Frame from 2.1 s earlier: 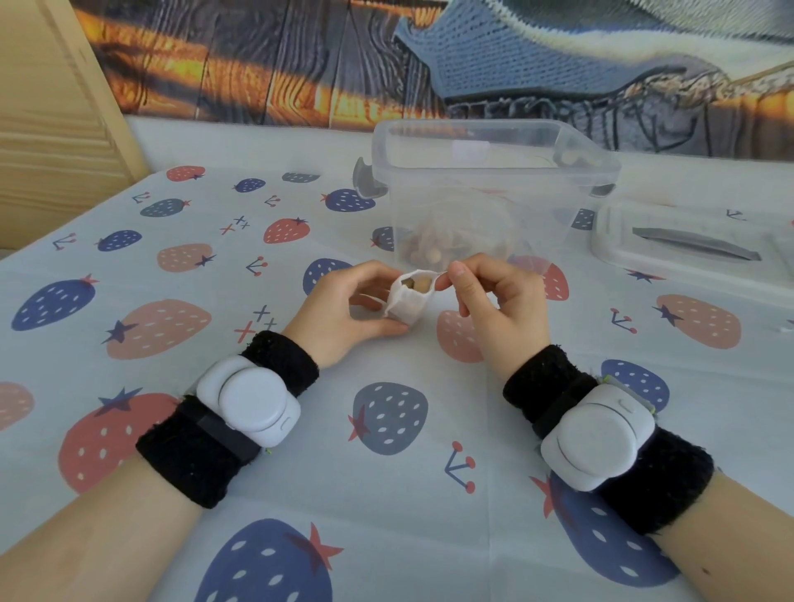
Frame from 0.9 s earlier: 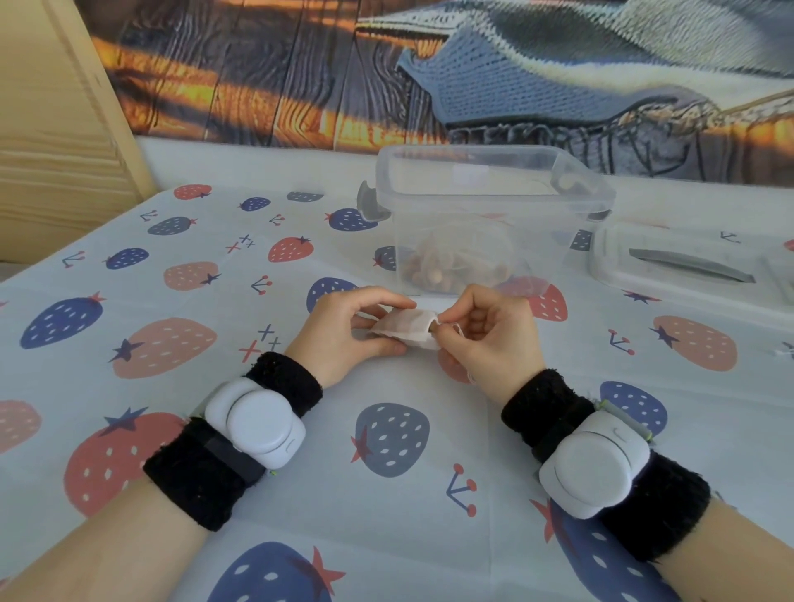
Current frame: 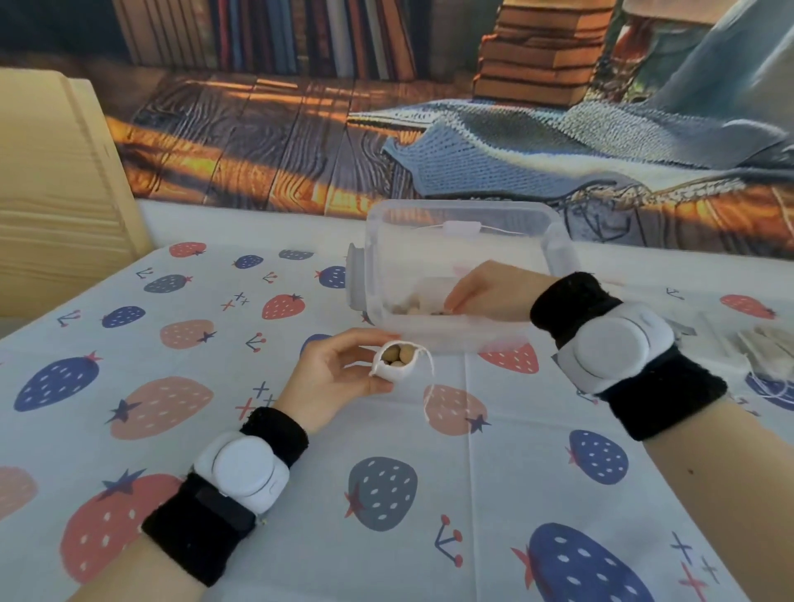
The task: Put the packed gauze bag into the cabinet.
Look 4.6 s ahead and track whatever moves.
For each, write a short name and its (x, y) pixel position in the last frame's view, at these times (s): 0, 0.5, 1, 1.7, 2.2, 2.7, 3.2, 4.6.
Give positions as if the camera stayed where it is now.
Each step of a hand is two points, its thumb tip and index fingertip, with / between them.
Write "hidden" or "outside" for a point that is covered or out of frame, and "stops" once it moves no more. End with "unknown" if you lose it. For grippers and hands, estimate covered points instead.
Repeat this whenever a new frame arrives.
white drawstring gauze bag: (395, 361) (399, 374) (401, 380) (398, 367) (396, 364) (396, 357) (395, 350) (409, 379)
clear zip bag of wooden balls: (431, 299) (428, 315) (423, 316) (421, 315) (420, 313) (431, 296) (442, 322) (442, 322)
left hand: (389, 385)/(395, 345) (394, 396)/(398, 356) (397, 398)/(401, 357) (389, 390)/(395, 355) (390, 389)/(395, 354) (392, 386)/(397, 347) (389, 378)/(393, 345) (403, 404)/(403, 371)
right hand: (457, 304)/(442, 311) (440, 328)/(433, 335) (439, 328)/(432, 346) (435, 325)/(444, 333) (432, 327)/(447, 330) (442, 280)/(443, 293) (492, 206)/(498, 214) (427, 372)/(424, 342)

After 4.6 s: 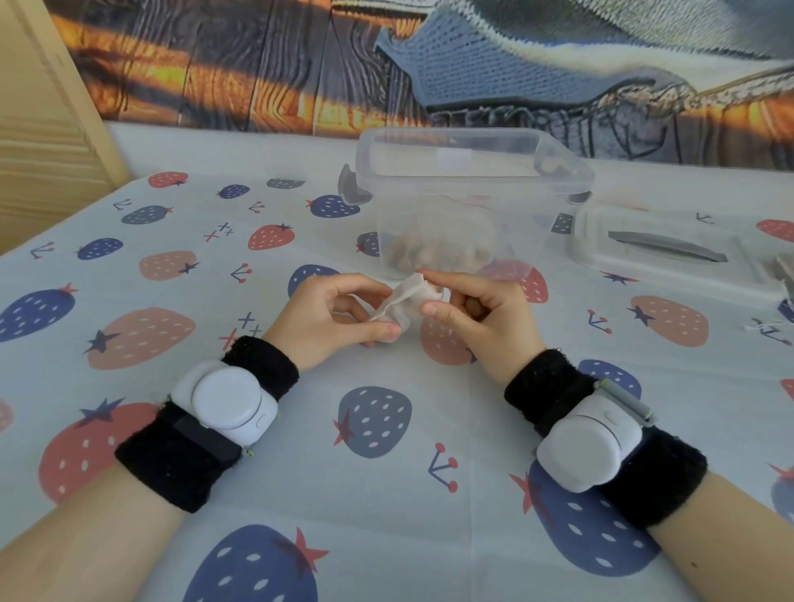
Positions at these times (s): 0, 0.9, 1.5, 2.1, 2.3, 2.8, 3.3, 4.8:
left hand: (397, 333)/(398, 299) (391, 326)/(405, 303) (398, 310)/(409, 289) (403, 300)/(410, 295) (398, 299)/(398, 299) (410, 300)/(426, 316) (420, 306)/(407, 325) (405, 295)/(404, 297)
right hand: (423, 297)/(420, 263) (428, 296)/(414, 277) (431, 293)/(437, 309) (441, 286)/(442, 315) (435, 288)/(435, 318) (461, 269)/(457, 306) (470, 259)/(467, 297) (474, 252)/(471, 290)

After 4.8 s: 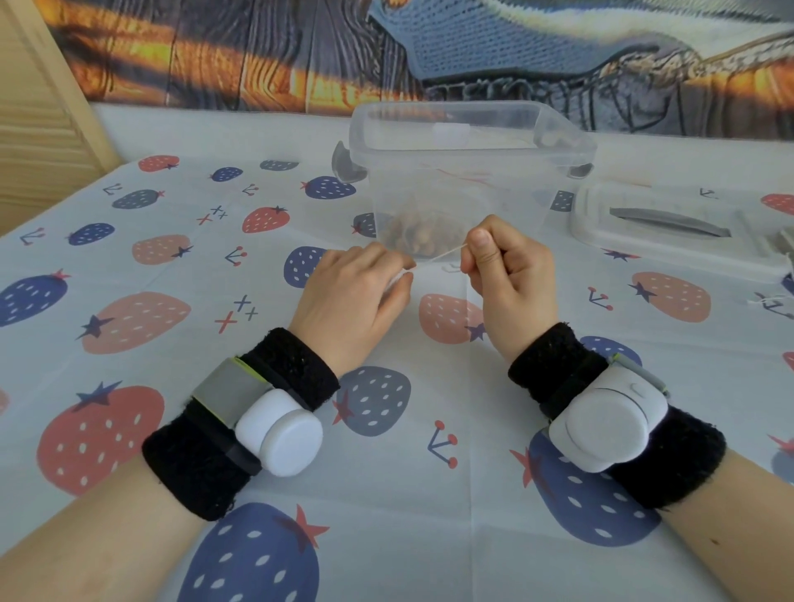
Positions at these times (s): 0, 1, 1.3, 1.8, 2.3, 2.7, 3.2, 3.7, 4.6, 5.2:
white drawstring gauze bag: hidden (629, 285) (786, 291) outside outside stops
clear plastic storage box: (465, 177) (465, 177) (465, 177) (465, 177) (466, 162) (469, 165) (466, 182) (456, 229) stops
clear zip bag of wooden balls: (432, 221) (432, 221) (432, 221) (432, 221) (432, 221) (432, 221) (449, 220) (439, 225) (442, 232) (441, 236)
left hand: (402, 272)/(401, 276) (635, 256)/(651, 243) (661, 263)/(702, 261) (433, 166)/(428, 126) (426, 243)/(422, 222) (422, 240)/(425, 220) (419, 215)/(418, 200) (426, 136)/(433, 97) (453, 177)/(451, 177) (458, 185)/(458, 183)
right hand: (472, 226)/(469, 265) (725, 158)/(732, 205) outside (684, 109)/(672, 119) (484, 174)/(468, 180) (476, 185)/(458, 193) (504, 200)/(484, 206) (483, 157)/(488, 159) (487, 176)/(496, 158) (485, 185)/(497, 167)

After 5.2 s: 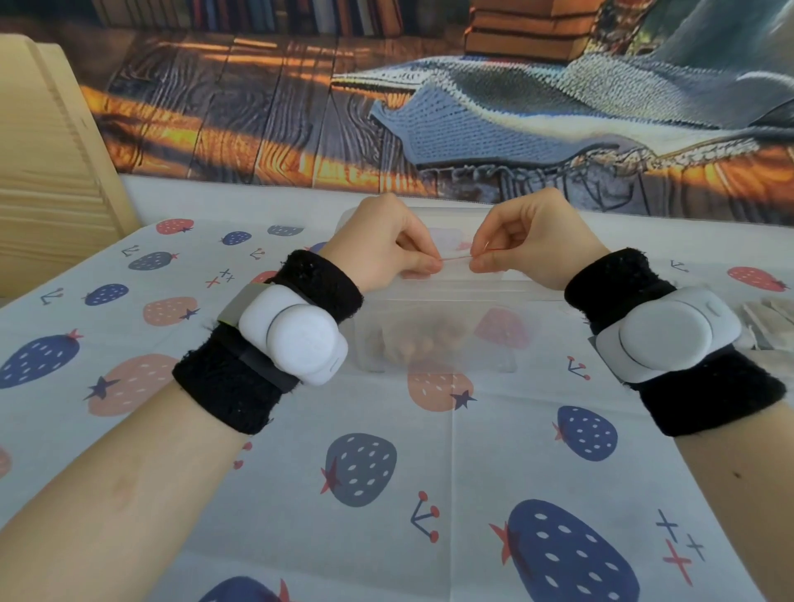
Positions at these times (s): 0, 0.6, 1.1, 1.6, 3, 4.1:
white box lid with gray handle: hidden hidden hidden hidden (637, 291) (546, 120)
clear zip bag of wooden balls: (428, 310) (428, 312) (441, 305) (448, 302) (469, 297) (462, 302)
left hand: (442, 268)/(441, 268) (445, 262)/(444, 270) (433, 258)/(429, 261) (441, 245)/(435, 245) (427, 256)/(434, 247) (429, 267)/(429, 257)
right hand: (466, 269)/(475, 256) (461, 266)/(468, 272) (469, 241)/(470, 246) (469, 241)/(473, 244) (568, 321)/(598, 282) (522, 186)/(555, 97)

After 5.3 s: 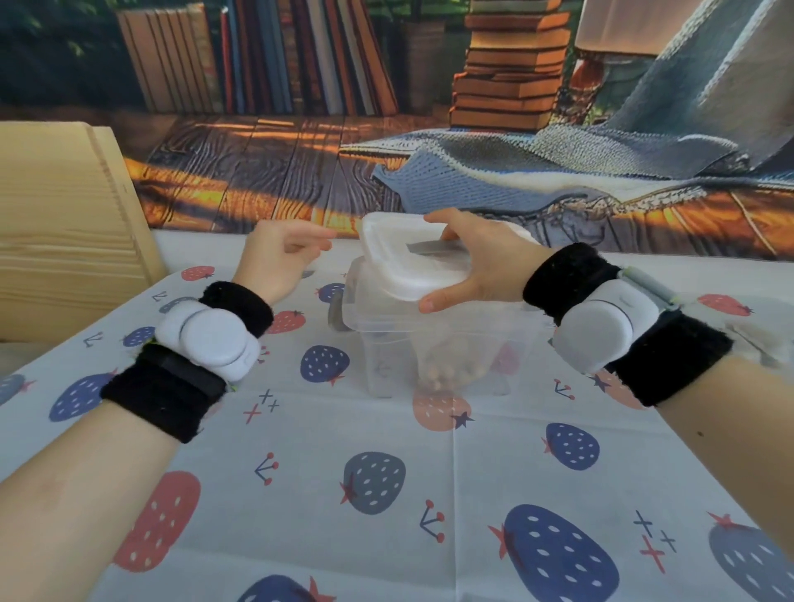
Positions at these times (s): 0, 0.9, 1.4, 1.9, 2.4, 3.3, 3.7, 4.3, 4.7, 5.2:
white drawstring gauze bag: (741, 381) (741, 381) (741, 381) (741, 381) (741, 381) (741, 381) (741, 381) (741, 381) (722, 387) (656, 329)
clear plastic storage box: (442, 333) (442, 333) (445, 342) (441, 341) (440, 342) (461, 281) (448, 277) stops
white box lid with gray handle: (440, 252) (444, 284) (445, 284) (444, 284) (442, 284) (464, 239) (454, 244) stops
left hand: (318, 247)/(339, 231) (352, 283)/(368, 258) (371, 286)/(360, 293) (363, 287)/(349, 258) (360, 285)/(353, 257) (405, 227)/(405, 212) (438, 181)/(437, 166) (704, 341)/(679, 329) (740, 393)/(708, 380) (686, 318)/(653, 335)
right hand: (416, 305)/(421, 215) (509, 277)/(498, 250) (507, 279)/(521, 283) (518, 271)/(551, 261) (521, 270)/(536, 256) (532, 230)/(542, 222) (558, 228)/(555, 224) outside/(754, 375) (751, 391)/(747, 394) (721, 337)/(733, 346)

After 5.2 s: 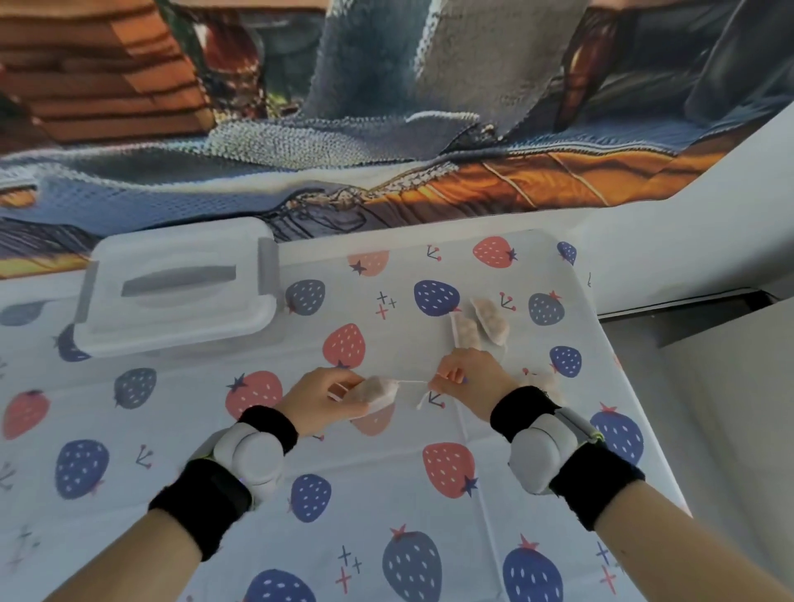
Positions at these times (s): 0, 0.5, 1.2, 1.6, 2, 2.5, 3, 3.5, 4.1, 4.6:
white drawstring gauze bag: (371, 395) (356, 331) (723, 280) outside outside outside outside outside outside outside
cabinet door with black handle: (741, 410) (741, 410) (741, 410) (741, 410) (741, 410) (741, 410) (741, 410) outside outside outside
left hand: (377, 409)/(374, 392) (354, 349)/(358, 331) (712, 266)/(708, 269) outside outside outside outside outside outside outside
right hand: (429, 380)/(438, 385) (387, 316)/(371, 294) (747, 274)/(760, 293) outside outside outside outside outside outside outside

